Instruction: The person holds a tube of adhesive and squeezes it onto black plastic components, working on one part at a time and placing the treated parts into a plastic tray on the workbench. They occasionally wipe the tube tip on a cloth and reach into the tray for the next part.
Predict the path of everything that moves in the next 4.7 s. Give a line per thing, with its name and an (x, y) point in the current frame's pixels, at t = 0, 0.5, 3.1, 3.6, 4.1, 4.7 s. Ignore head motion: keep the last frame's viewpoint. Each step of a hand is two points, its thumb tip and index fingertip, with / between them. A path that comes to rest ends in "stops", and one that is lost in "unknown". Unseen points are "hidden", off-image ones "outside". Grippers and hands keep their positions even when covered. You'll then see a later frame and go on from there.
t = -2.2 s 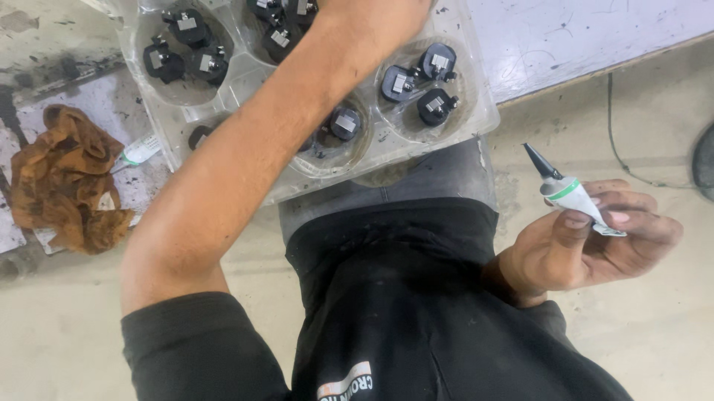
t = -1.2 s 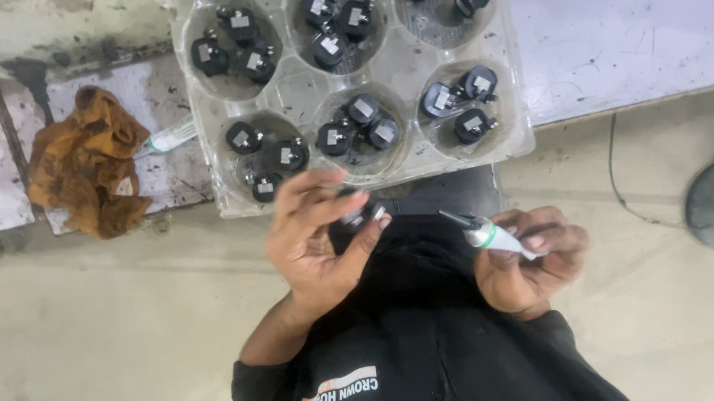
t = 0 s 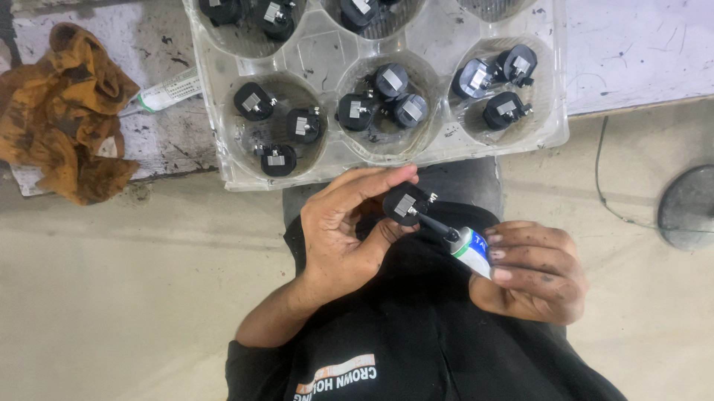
white adhesive tube with black nozzle: (471, 248) (477, 250) (549, 243) (535, 238) (552, 247) (488, 234)
black plastic component: (405, 204) (408, 209) hidden outside stops
black plastic component: hidden hidden hidden hidden outside (387, 197)
left hand: (412, 218)/(410, 170) (421, 231)/(416, 178) unknown
right hand: (480, 262)/(501, 267) (489, 259)/(514, 269) (563, 254)/(592, 270) (538, 244)/(577, 259) (564, 263)/(594, 274) (497, 245)/(525, 240)

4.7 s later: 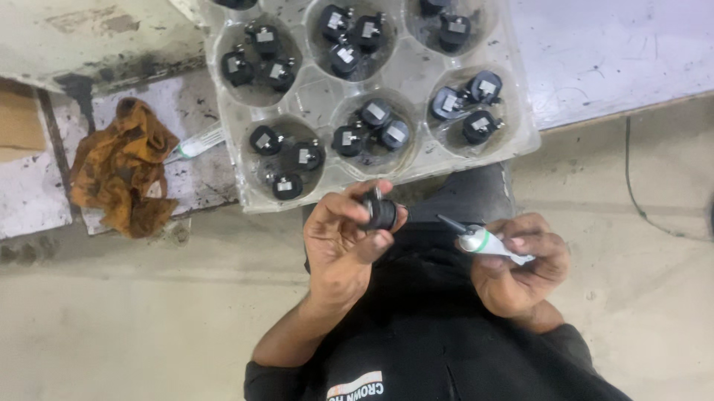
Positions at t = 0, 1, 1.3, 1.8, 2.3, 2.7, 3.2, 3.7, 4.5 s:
white adhesive tube with black nozzle: (483, 242) (472, 248) (477, 246) (465, 253) (472, 253) (472, 257) (485, 254) (479, 245) (552, 245)
black plastic component: (378, 211) (404, 221) (396, 216) (399, 217) (408, 216) (407, 216) (424, 225) (423, 225) (420, 109)
left hand: (385, 236)/(364, 214) (415, 232)/(404, 196) (405, 225)/(394, 191) (407, 228)/(398, 189) (415, 231)/(409, 189) (419, 233)/(408, 190) (424, 246)/(431, 206) (417, 243)/(426, 206) (421, 134)/(416, 95)
right hand: (492, 251)/(518, 245) (470, 262)/(508, 264) (476, 259)/(514, 267) (467, 258)/(494, 266) (480, 260)/(503, 266) (481, 266)/(501, 271) (481, 257)/(520, 266) (483, 252)/(512, 258) (560, 253)/(595, 265)

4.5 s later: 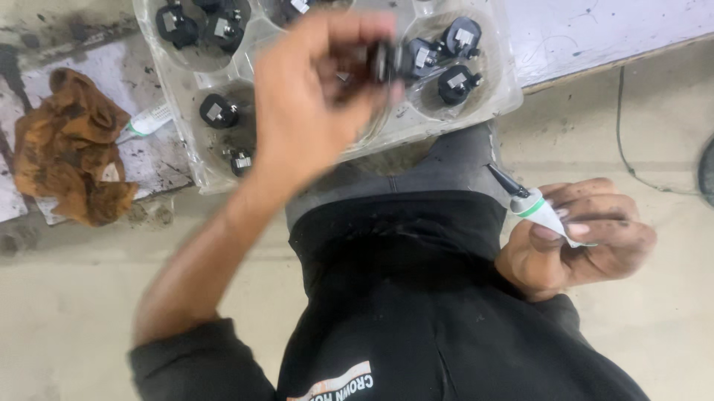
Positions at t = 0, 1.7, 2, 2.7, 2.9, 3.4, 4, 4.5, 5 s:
white adhesive tube with black nozzle: (535, 209) (516, 197) (400, 232) (258, 262) (251, 250) (213, 209) (224, 219) (249, 232) (234, 251)
stained orange cloth: (71, 147) (71, 147) (71, 147) (71, 147) (65, 195) (82, 206) (77, 208) (91, 215) (94, 224)
black plastic component: (386, 61) outside hidden hidden hidden hidden hidden hidden hidden
right hand: (543, 218)/(580, 228) (520, 207)/(553, 212) (413, 239)/(430, 233) (273, 261)/(274, 247) (263, 250)/(265, 234) (225, 209)/(228, 192) (233, 216)/(237, 204) (257, 250)/(253, 239) (254, 273)/(244, 236)

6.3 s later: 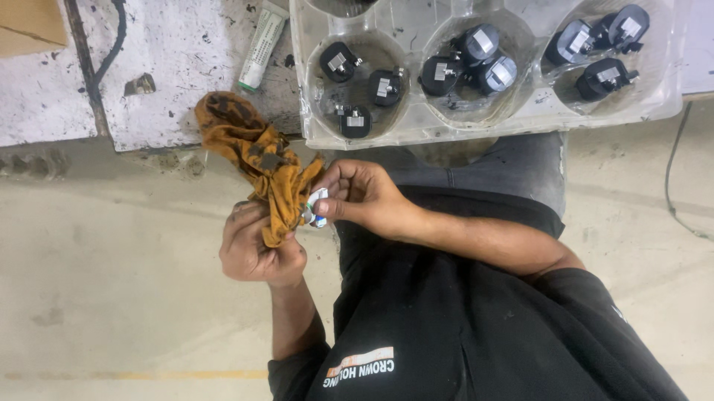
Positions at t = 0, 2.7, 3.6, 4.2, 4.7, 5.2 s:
white adhesive tube with black nozzle: (316, 208) (568, 165) (506, 188) (510, 195) (507, 201) (517, 192)
stained orange cloth: (262, 162) (159, 76) stops
black plastic component: hidden hidden (428, 161) (431, 163) (445, 174) (455, 183)
right hand: (321, 207)/(316, 194) (561, 186)/(587, 158) (495, 193)/(523, 187) (499, 198)/(526, 203) (494, 210)/(525, 209) (499, 201)/(537, 203)

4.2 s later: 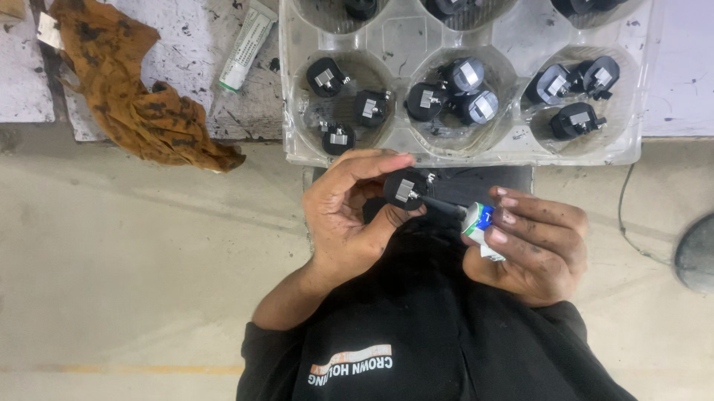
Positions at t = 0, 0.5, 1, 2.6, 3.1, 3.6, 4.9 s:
white adhesive tube with black nozzle: (477, 223) (475, 227) (484, 221) (571, 223) (546, 199) (531, 195) (474, 239)
black plastic component: (405, 188) (418, 198) (427, 208) hidden hidden hidden hidden
black plastic component: hidden hidden hidden hidden hidden outside (409, 199)
left hand: (420, 203)/(406, 165) (425, 223)/(418, 173) (421, 232)/(431, 185) unknown
right hand: (468, 224)/(491, 233) (462, 234)/(490, 238) (468, 227)/(501, 233) (561, 225)/(599, 228) (532, 210)/(572, 210) (515, 207)/(551, 214) (458, 247)/(487, 257)

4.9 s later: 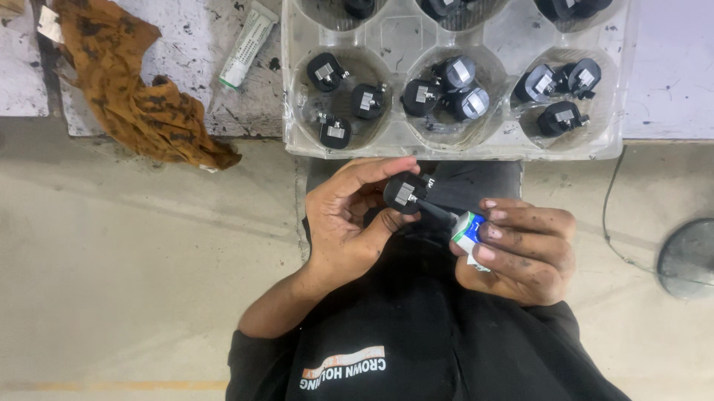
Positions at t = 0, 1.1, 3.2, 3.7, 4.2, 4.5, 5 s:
white adhesive tube with black nozzle: (469, 232) (485, 236) (558, 224) (567, 215) (559, 207) (521, 208) (490, 230)
black plastic component: (405, 193) (417, 211) hidden hidden hidden hidden hidden
black plastic component: hidden hidden hidden hidden outside (391, 181) (417, 195)
left hand: (414, 210)/(408, 162) (408, 231)/(421, 185) unknown
right hand: (453, 240)/(481, 249) (467, 254)/(509, 253) (550, 226)/(587, 234) (558, 218)/(598, 228) (545, 218)/(592, 227) (513, 230)/(556, 228) (469, 246)/(509, 256)

